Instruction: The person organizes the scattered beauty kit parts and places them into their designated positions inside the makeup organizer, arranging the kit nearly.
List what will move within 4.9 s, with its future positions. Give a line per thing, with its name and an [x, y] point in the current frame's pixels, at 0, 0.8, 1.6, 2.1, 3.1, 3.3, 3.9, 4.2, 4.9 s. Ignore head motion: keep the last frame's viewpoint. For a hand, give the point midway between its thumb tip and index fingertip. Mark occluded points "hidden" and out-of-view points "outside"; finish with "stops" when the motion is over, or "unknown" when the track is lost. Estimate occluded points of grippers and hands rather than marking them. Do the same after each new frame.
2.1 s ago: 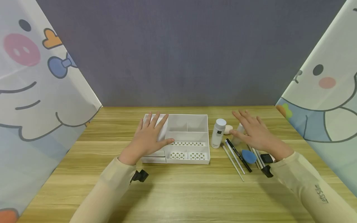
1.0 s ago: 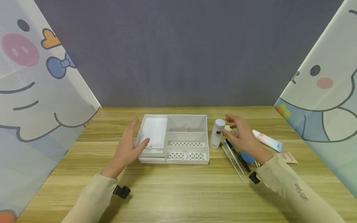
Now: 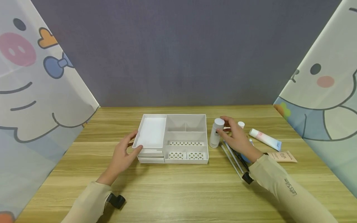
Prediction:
white bottle with dark label: [216, 133] [217, 132] [218, 126] [216, 121] [210, 105] [205, 104] [190, 105] [184, 106] [175, 112]
right hand: [221, 125] [221, 125] [222, 117] [220, 110] [213, 91] [207, 90] [190, 92] [183, 94] [174, 100]

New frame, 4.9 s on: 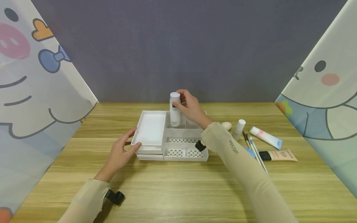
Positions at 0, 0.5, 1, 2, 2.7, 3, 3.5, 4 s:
white bottle with dark label: [175, 109] [172, 115] [171, 119] stops
right hand: [174, 97] [170, 104] [169, 112] [170, 115] [179, 111] [188, 109] [202, 108] [217, 105]

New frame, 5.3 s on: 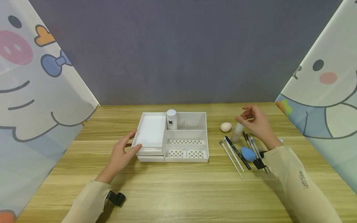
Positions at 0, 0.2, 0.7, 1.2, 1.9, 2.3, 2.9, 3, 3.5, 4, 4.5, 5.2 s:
small beige bottle with white cap: [238, 132] [238, 132] [238, 132] [237, 132] [237, 131] [237, 129] [235, 124] [235, 123] [230, 117] [225, 114] [217, 111] [203, 110]
right hand: [242, 113] [242, 117] [242, 124] [242, 125] [242, 125] [242, 124] [241, 116] [240, 115] [235, 109] [228, 105] [220, 101] [206, 101]

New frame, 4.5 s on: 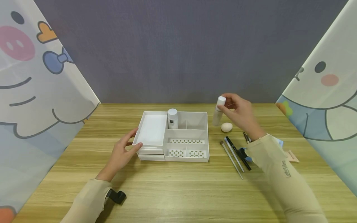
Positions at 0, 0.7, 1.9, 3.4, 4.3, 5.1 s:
small beige bottle with white cap: [219, 111] [205, 110] [188, 112] [182, 122] stops
right hand: [221, 101] [207, 101] [188, 104] [180, 118] [180, 119] [191, 113]

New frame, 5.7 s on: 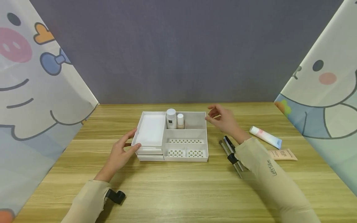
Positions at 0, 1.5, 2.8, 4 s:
right hand: [208, 114] [260, 119] [276, 140] [276, 140]

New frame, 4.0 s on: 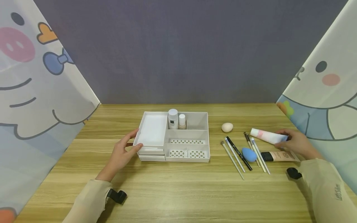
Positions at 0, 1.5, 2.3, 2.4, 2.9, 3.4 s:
white, pink and blue cosmetic tube: [269, 137] [260, 123] [252, 120] [252, 119] [249, 117] [244, 114]
right hand: [279, 141] [275, 117] [264, 110] [263, 109] [257, 105] [250, 101]

